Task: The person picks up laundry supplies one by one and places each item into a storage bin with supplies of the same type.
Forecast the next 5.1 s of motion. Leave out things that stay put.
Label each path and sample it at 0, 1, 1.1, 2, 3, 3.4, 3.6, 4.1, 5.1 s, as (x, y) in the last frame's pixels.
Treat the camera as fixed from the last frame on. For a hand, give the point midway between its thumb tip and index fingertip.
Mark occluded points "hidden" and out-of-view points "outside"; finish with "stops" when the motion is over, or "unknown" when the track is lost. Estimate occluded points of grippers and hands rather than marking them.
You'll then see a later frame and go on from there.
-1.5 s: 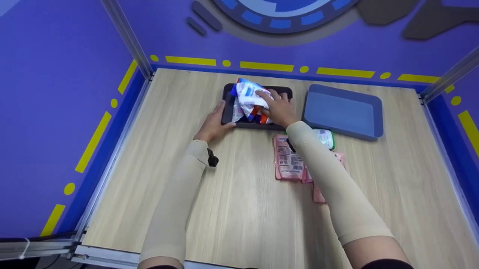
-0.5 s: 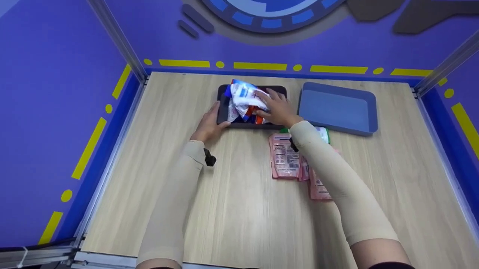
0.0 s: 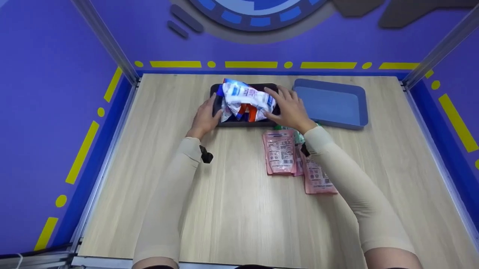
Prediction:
light pink detergent pouch: (319, 172) (319, 172) (319, 172) (319, 172) (322, 168) (325, 167) stops
left hand: (222, 104) (280, 105) (285, 108) (299, 106) (296, 112) stops
right hand: (267, 105) (297, 140) (299, 146) (308, 168) (315, 173) (319, 174) (323, 176) stops

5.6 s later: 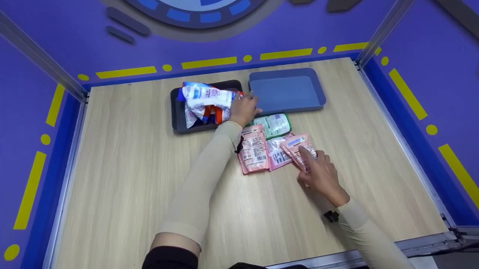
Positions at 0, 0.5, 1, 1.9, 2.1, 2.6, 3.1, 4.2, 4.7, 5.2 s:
light pink detergent pouch: (302, 155) (305, 151) (307, 142) (309, 129) (309, 125) (308, 110) (308, 101) (304, 83) (301, 80) (297, 80)
right hand: (303, 163) (308, 158) (309, 151) (311, 141) (312, 135) (314, 122) (312, 114) (308, 93) (305, 89) (301, 88)

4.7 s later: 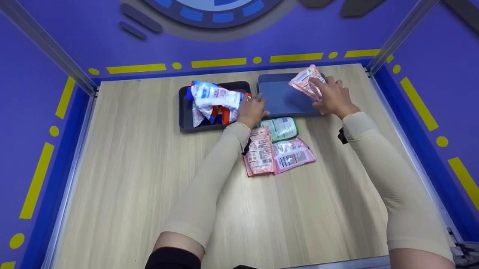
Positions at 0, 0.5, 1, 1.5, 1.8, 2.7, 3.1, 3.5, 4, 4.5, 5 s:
right hand: (314, 94) (310, 93) (311, 93) (313, 94) (313, 94) (311, 101) (308, 102) (306, 102) (307, 100) (303, 101) (294, 110)

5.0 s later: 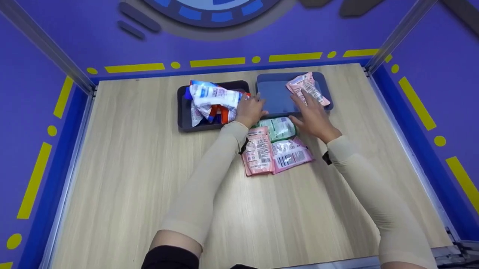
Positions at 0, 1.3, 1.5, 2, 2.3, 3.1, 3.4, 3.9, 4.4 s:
right hand: (292, 109) (263, 148) (259, 152) (254, 155) (251, 157) (251, 159) (251, 158) (254, 160) (261, 162)

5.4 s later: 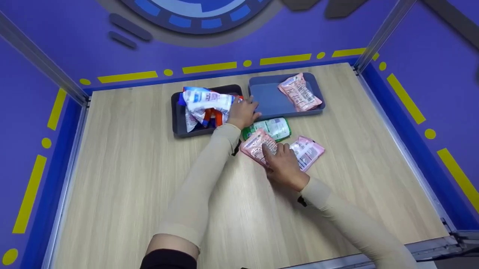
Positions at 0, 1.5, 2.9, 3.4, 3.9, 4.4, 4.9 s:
light pink detergent pouch: (263, 149) (272, 145) (278, 142) (282, 138) (285, 131) (289, 122) (292, 115)
right hand: (267, 159) (278, 153) (284, 152) (287, 149) (293, 142) (298, 135) (299, 128)

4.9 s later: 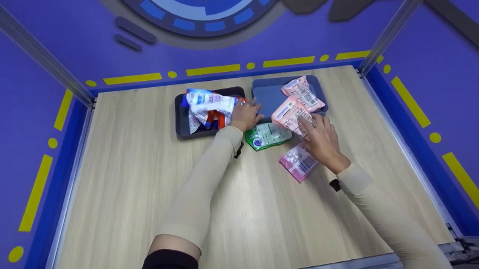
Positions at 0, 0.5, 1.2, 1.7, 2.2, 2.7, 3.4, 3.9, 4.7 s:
light pink detergent pouch: (294, 117) (296, 110) (298, 101) (297, 92) (297, 87) (296, 85) (296, 84) (294, 85) (292, 89)
right hand: (302, 131) (304, 125) (306, 114) (304, 106) (303, 99) (300, 96) (299, 95) (297, 97) (294, 100)

